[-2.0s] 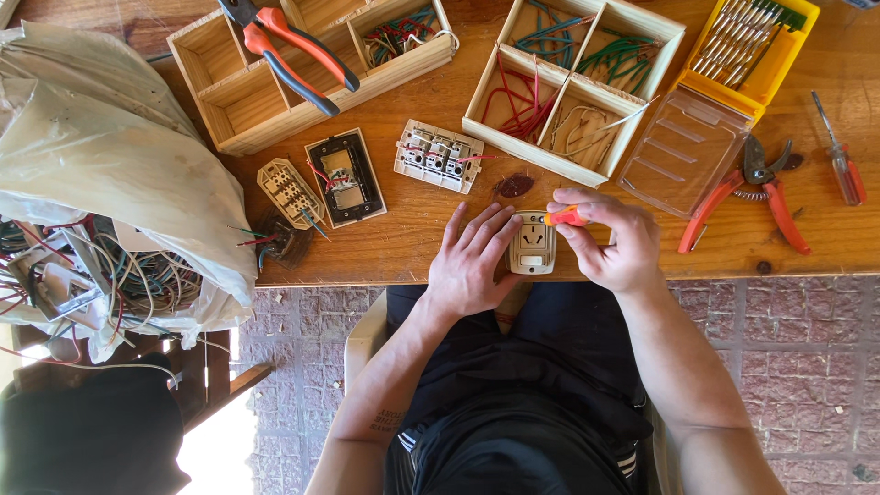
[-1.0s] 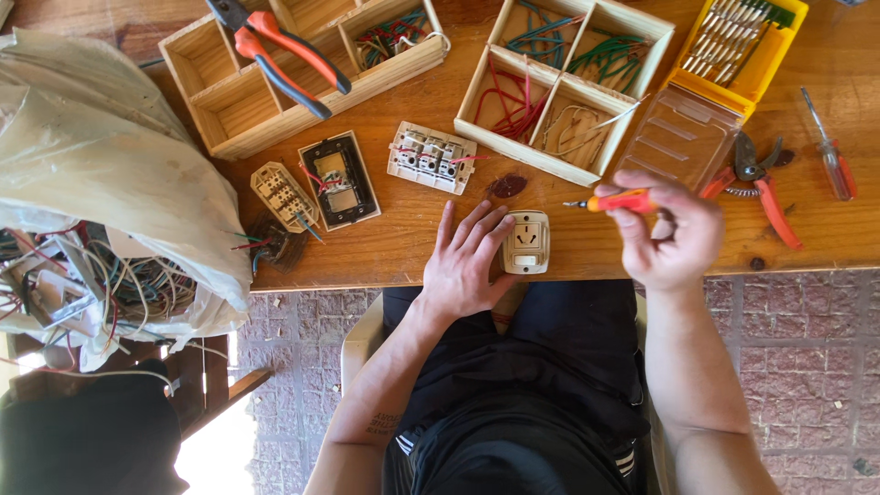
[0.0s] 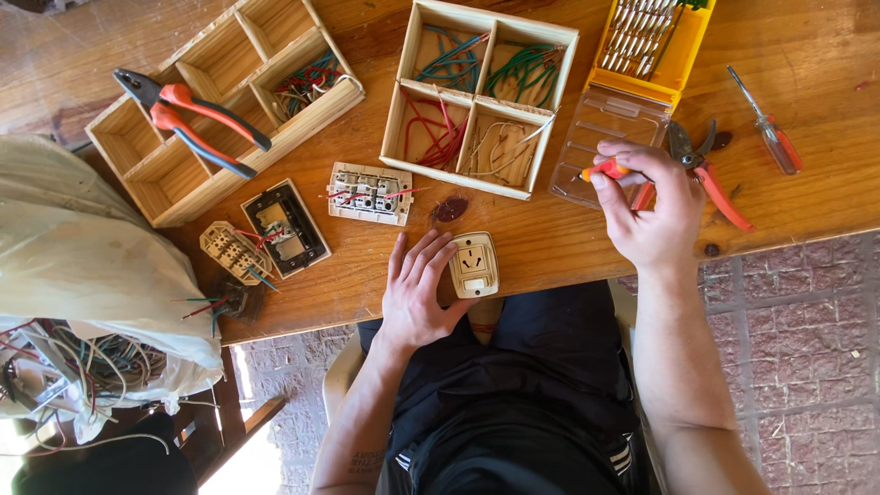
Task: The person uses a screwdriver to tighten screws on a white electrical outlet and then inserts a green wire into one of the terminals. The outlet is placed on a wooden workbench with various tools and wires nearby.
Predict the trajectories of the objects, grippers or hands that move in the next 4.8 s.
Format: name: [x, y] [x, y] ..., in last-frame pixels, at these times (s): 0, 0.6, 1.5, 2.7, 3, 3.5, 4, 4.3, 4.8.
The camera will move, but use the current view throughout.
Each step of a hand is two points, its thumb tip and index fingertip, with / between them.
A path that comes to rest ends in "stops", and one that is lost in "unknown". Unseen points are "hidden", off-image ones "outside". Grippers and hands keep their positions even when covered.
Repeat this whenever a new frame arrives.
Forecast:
orange and red screwdriver: [602, 170] [551, 228] [480, 246] stops
cream electrical outlet body: [473, 265] [473, 265] [466, 262] [467, 311] [467, 309] [506, 284] [495, 271] [472, 263] [465, 259]
white outlet back plate: hidden hidden hidden [468, 246] [468, 245] [472, 256] [417, 267] [393, 269] [390, 280]
left hand: [482, 298]/[454, 244] [477, 301]/[450, 245] [470, 299]/[433, 246] [458, 315]/[462, 276] [454, 312]/[461, 277] [478, 309]/[458, 239] [429, 312]/[393, 270] [398, 309]/[379, 273] [418, 296]/[399, 255]
right hand: [597, 171]/[622, 160] [562, 235]/[592, 231] [471, 283]/[491, 235] [464, 354]/[439, 319] [463, 359]/[451, 304] [509, 327]/[505, 255] [500, 310]/[493, 248] [479, 304]/[468, 238] [507, 272]/[524, 243]

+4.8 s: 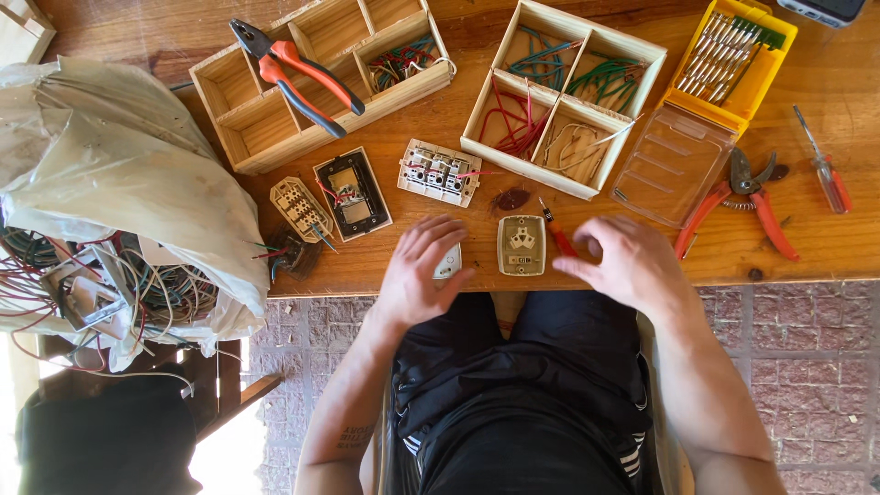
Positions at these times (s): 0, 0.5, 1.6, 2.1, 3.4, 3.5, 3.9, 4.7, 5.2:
orange and red screwdriver: [558, 237] [618, 222] [539, 264] [536, 279] [540, 270] [539, 273] [529, 276] [528, 269] [532, 269]
left hand: [477, 273]/[467, 231] [528, 284]/[511, 212] [520, 286]/[508, 219] [523, 285]/[513, 225] [523, 284]/[505, 216] stops
right hand: [560, 266]/[578, 242] [611, 225]/[623, 205] [535, 267]/[536, 248] [532, 283]/[529, 268] [535, 273]/[536, 257] [530, 276]/[531, 259] [528, 283]/[523, 275] [532, 280]/[530, 265] [542, 272]/[535, 263]

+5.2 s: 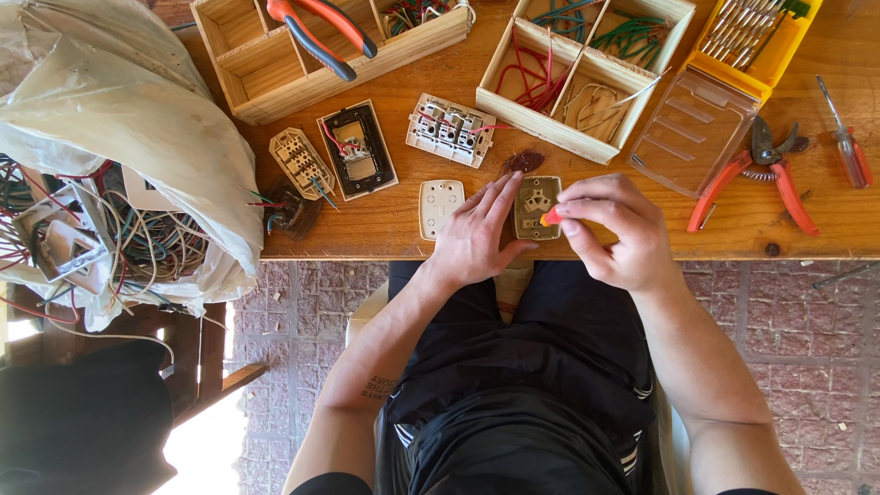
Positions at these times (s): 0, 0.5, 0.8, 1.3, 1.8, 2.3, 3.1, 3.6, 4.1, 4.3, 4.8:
right hand: [564, 220]/[557, 210] [560, 226]/[562, 213] [564, 225]/[568, 213] [567, 226]/[561, 221] [553, 223]/[573, 217] [543, 218]/[550, 192] [547, 223]/[547, 214] [553, 225]/[551, 218] [566, 226]/[547, 219] [561, 221]/[550, 209] [555, 223]/[559, 211]

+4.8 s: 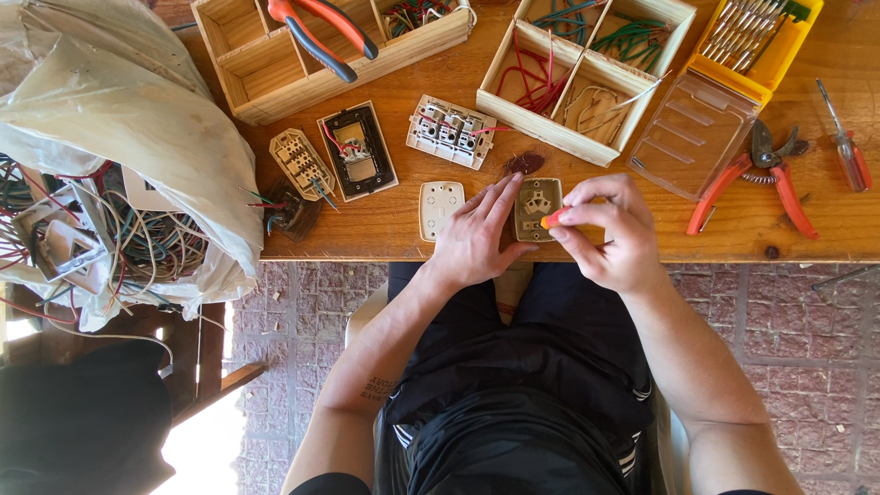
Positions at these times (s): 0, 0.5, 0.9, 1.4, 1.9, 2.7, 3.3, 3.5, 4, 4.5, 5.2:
orange and red screwdriver: [554, 219] [556, 217] [560, 215] [562, 217] [589, 205] [699, 138] [701, 131] [702, 132] [625, 187] [575, 199] [559, 201]
right hand: [556, 225]/[561, 213] [569, 220]/[557, 213] [556, 212]/[561, 204] [557, 210]/[566, 204] [586, 200]/[600, 191] [705, 128]/[720, 124] [705, 117]/[718, 110] [712, 116]/[723, 111] [622, 194]/[649, 176] [562, 208]/[586, 197] [576, 210]/[564, 199]

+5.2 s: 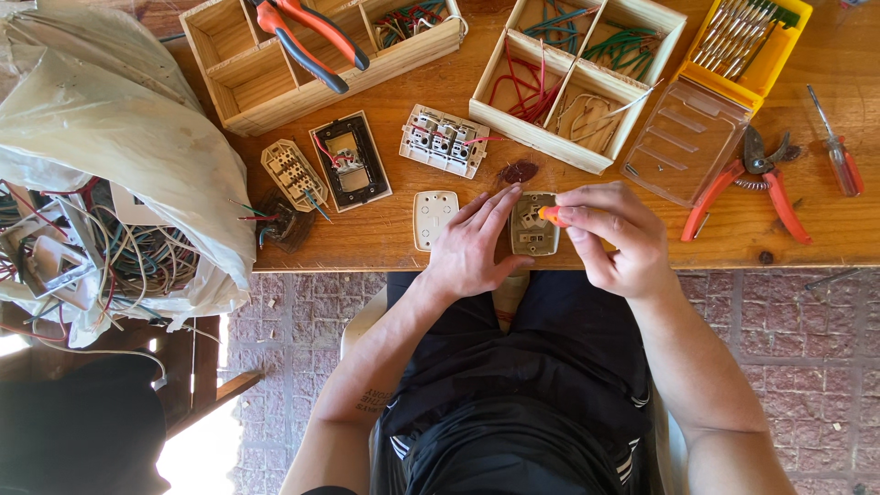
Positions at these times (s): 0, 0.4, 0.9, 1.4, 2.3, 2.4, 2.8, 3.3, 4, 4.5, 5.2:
orange and red screwdriver: [553, 214] [555, 215] [557, 215] [558, 214] [558, 217] [557, 213] [551, 217] [549, 215] [549, 222] [553, 216] [579, 222]
right hand: [570, 223]/[558, 212] [574, 233]/[560, 219] [573, 221]/[564, 218] [566, 224]/[569, 215] [559, 230]/[565, 222] [566, 223]/[565, 215] [550, 237]/[550, 225] [553, 236]/[546, 229] [548, 249]/[549, 239] [561, 256]/[555, 233] [572, 228]/[592, 240]

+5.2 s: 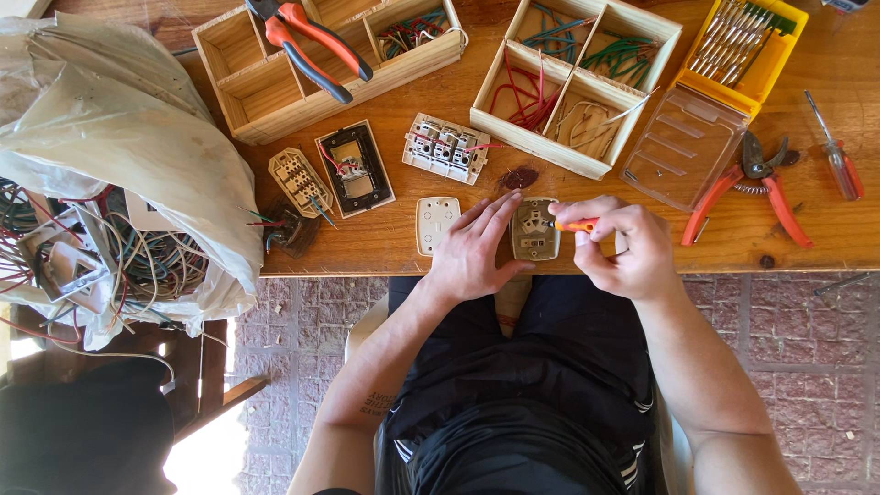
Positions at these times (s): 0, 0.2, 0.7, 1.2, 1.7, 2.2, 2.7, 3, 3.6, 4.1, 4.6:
orange and red screwdriver: [576, 226] [573, 225] [567, 229] [557, 225] [554, 224] [561, 222] [557, 220] [558, 220] [556, 218] [558, 223] [556, 228]
right hand: [570, 232]/[589, 243] [569, 230]/[583, 243] [564, 234]/[563, 227] [562, 231]/[557, 215] [557, 242]/[557, 219] [560, 230]/[561, 215] [571, 224]/[556, 220] [572, 224]/[559, 219] [572, 220]/[559, 216] [564, 231]/[566, 222] [560, 240]/[559, 234]

